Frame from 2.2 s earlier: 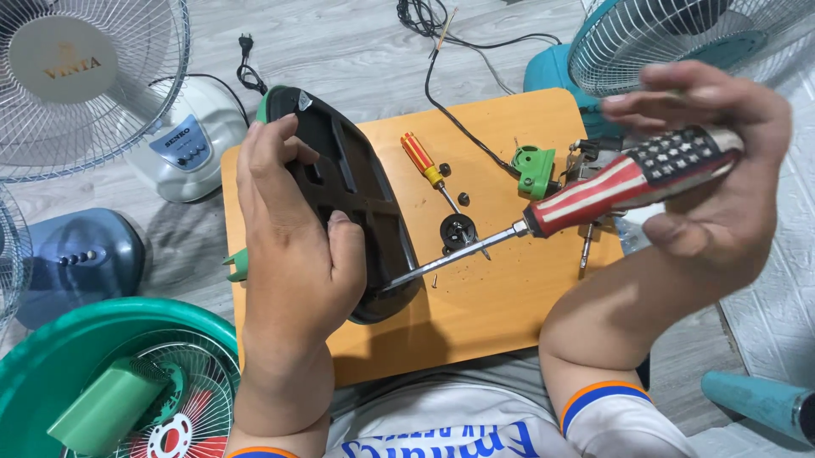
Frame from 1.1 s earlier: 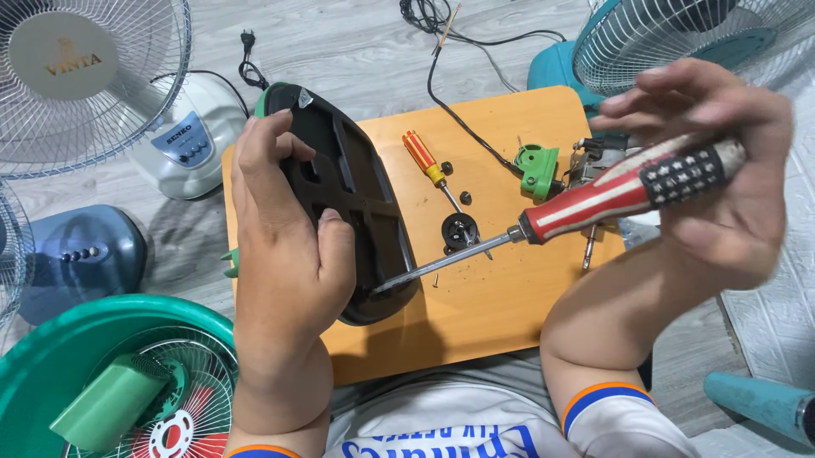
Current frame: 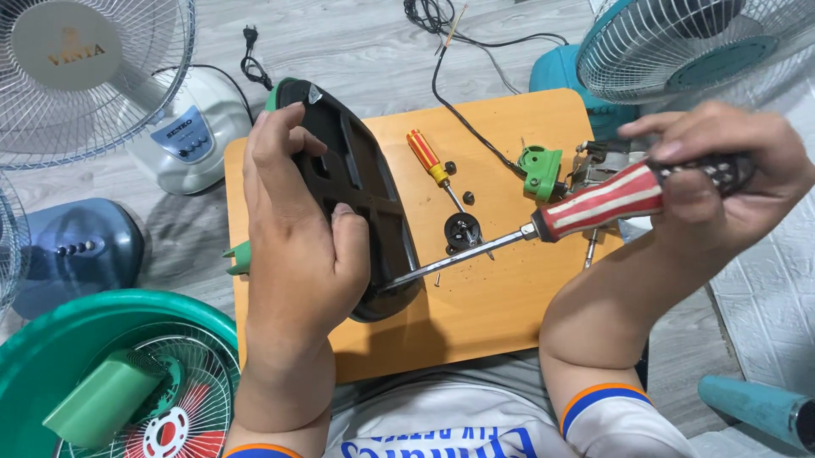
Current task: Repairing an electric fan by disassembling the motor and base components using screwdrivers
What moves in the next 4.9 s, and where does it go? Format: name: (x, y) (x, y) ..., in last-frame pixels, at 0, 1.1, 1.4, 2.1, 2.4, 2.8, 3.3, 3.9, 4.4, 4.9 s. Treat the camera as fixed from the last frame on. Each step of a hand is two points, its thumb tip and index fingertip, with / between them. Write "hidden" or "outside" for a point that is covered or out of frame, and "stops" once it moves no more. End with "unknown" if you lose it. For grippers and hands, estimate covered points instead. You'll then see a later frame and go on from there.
large screwdriver with American flag handle: (592, 210) (591, 234) (589, 233) (610, 274) (598, 220) (589, 205) (600, 242) (597, 229) (598, 225) (594, 243)
right hand: (675, 185)/(687, 149) (643, 259)/(707, 173) (649, 262)/(710, 197) (695, 298)/(702, 198) (715, 221)/(682, 163) (673, 207)/(741, 90) (675, 243)/(703, 175) (667, 234)/(715, 157) (666, 238)/(738, 164) (658, 246)/(702, 182)

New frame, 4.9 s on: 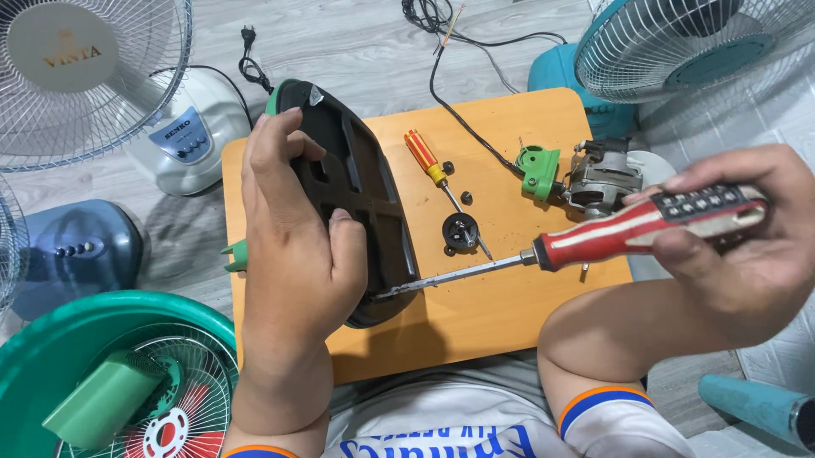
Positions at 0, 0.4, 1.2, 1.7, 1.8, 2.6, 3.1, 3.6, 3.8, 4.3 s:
large screwdriver with American flag handle: (592, 242) (580, 227) (701, 249) (710, 263) (708, 270) (711, 296) (708, 277) (707, 280) (709, 286) (775, 277)
green fan base with black underside: (349, 204) (350, 203) (370, 196) (390, 198) (389, 196) (396, 229) stops
small silver screw: (436, 281) (436, 281) (436, 281) (436, 281) (436, 281) (436, 281) (436, 281) (449, 249) (455, 233) (477, 178)
left hand: (339, 225)/(298, 117) (338, 224)/(295, 115) (341, 230)/(341, 150) (316, 230)/(320, 135) (310, 234)/(316, 131) (259, 284)/(235, 173) (447, 311)/(437, 282) (432, 286)/(422, 284) (446, 294)/(440, 295) (479, 185)/(470, 159)
right hand: (656, 244)/(701, 180) (651, 188)/(656, 167) outside/(792, 230) (785, 280)/(741, 248) (742, 290)/(693, 261) (709, 314)/(757, 292) (689, 288)/(725, 270) (778, 290)/(746, 231) (730, 278)/(758, 238) outside

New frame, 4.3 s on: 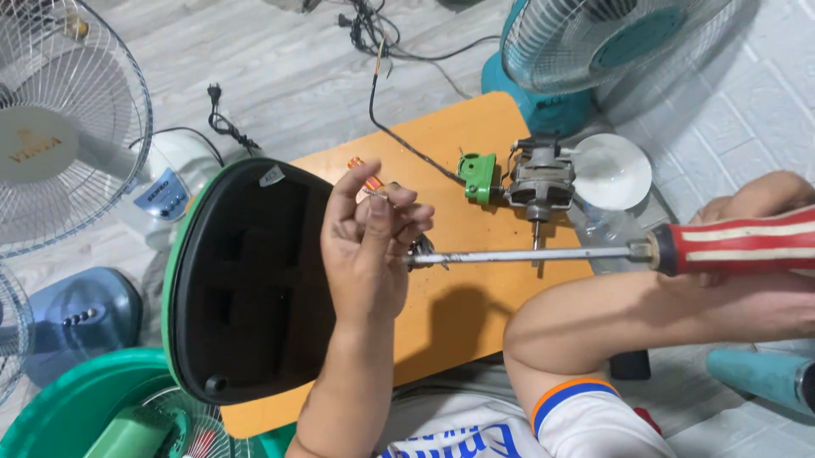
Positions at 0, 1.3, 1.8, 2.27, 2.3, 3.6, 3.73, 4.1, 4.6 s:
large screwdriver with American flag handle: (694, 249) (697, 250) (641, 321) (630, 288) (623, 283) (612, 234) (626, 240) (642, 263) (667, 247)
small silver screw: (379, 195) (370, 163) (361, 151) (365, 142) (360, 141) (334, 145) (348, 168) (331, 178) (374, 259)
left hand: (374, 204)/(371, 177) (365, 173)/(380, 161) (354, 165)/(375, 151) (362, 157)/(378, 142) (358, 156)/(373, 139) (332, 168)/(346, 138) (335, 168)/(356, 138) (336, 183)/(364, 162) (408, 273)/(382, 258)
right hand: outside/(753, 237) outside (699, 374)/(705, 315) (680, 398)/(782, 322) (676, 405)/(808, 325) (667, 310)/(776, 262) (693, 313)/(798, 257) (748, 334)/(740, 242) outside/(792, 208)

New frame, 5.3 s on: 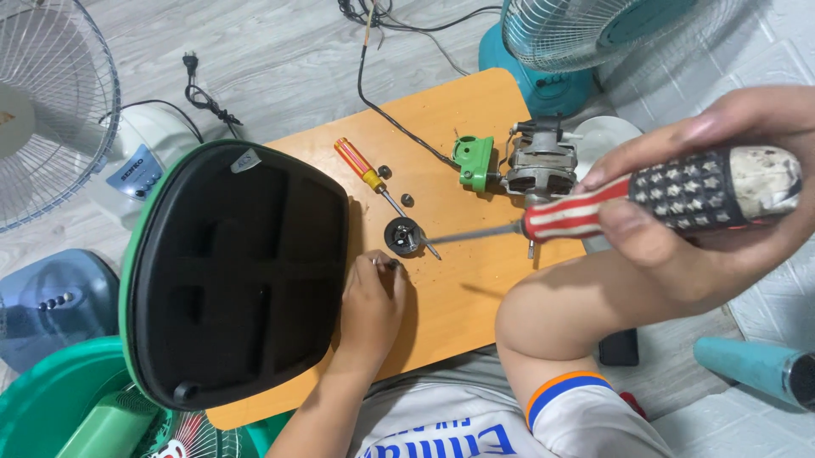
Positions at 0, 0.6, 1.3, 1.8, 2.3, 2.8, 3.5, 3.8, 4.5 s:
large screwdriver with American flag handle: (599, 214) (559, 251) (507, 224) (631, 298) (570, 262) (553, 238) (540, 229) (545, 246) (522, 245)
small silver screw: (374, 260) (371, 221) (424, 214) (533, 302) (476, 271) (466, 252) (458, 245) (455, 242) hidden
small black rubber foot: (391, 265) (429, 206) (429, 227) (429, 244) (443, 258) (451, 240) (450, 236) (449, 235) (449, 265)
left hand: (399, 273)/(385, 264) (437, 229)/(401, 211) (443, 246)/(436, 200) (445, 268)/(424, 229) (461, 287)/(427, 244) (453, 256)/(432, 228) (450, 244)/(444, 226) (453, 259)/(427, 235) (450, 295)/(428, 265)
right hand: (614, 203)/(706, 132) (481, 259)/(501, 239) (429, 237)/(435, 205) (557, 308)/(563, 293) (486, 287)/(514, 262) (477, 272)/(515, 241) (461, 256)/(496, 232) (449, 273)/(493, 253) (432, 272)/(476, 237)

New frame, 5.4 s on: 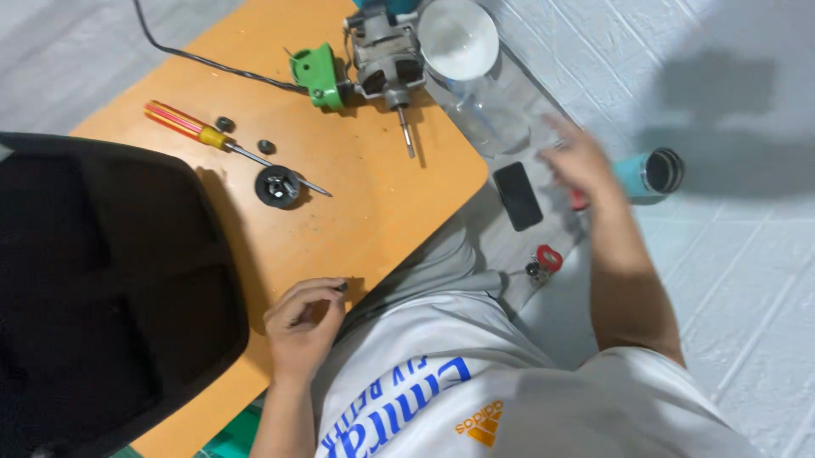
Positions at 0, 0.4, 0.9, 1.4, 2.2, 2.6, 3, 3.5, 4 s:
large screwdriver with American flag handle: (578, 197) (543, 254) (571, 225) (613, 180) (478, 223) (460, 230) (409, 222) (341, 263) (314, 240)
small black rubber foot: (341, 288) (339, 291) (327, 292) (326, 290) (341, 298) (346, 300) (338, 295) (329, 298) (327, 301)
left hand: (339, 305)/(339, 301) (340, 305)/(337, 303) (327, 298)/(327, 301) (332, 303)/(321, 295) (353, 308)/(328, 282) (358, 309)/(334, 284) (350, 301)/(315, 279) (341, 300)/(319, 288) (332, 302)/(319, 283)
right hand: (540, 154)/(547, 110) (518, 221)/(522, 185) (547, 182)/(556, 172) (609, 177)/(628, 87) (540, 187)/(532, 156) (515, 192)/(513, 169) (453, 239)/(492, 224) (380, 292)/(405, 298) (333, 282)/(322, 269)

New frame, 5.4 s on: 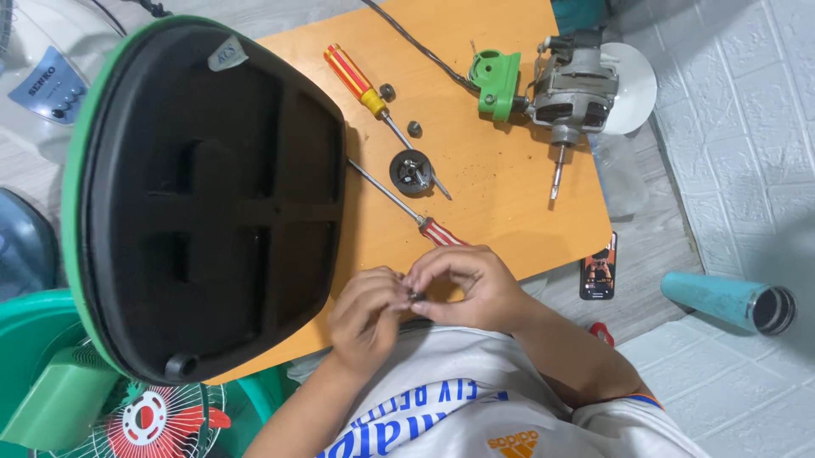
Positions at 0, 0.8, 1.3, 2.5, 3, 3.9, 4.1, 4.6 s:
green fan base with black underside: (206, 201) (206, 201) (206, 201) (228, 184) (224, 181) stops
small silver screw: hidden hidden hidden (266, 93) (262, 96) (259, 95) (263, 95) (280, 112)
small black rubber foot: (415, 296) (402, 305) (389, 134) (275, 93) (267, 94) (267, 107) (273, 99) (274, 110)
left hand: (406, 293)/(407, 297) (411, 318)/(401, 317) outside (151, 176)/(225, 27) (145, 165)/(211, 11) (155, 152)/outside (150, 151)/outside (148, 150)/outside
right hand: (414, 311)/(419, 292) (420, 316)/(424, 300) (379, 167)/(448, 133) (278, 110)/(321, 108) (272, 113)/(310, 114) (268, 152)/(271, 97) (277, 139)/(276, 85) (265, 142)/(259, 88)

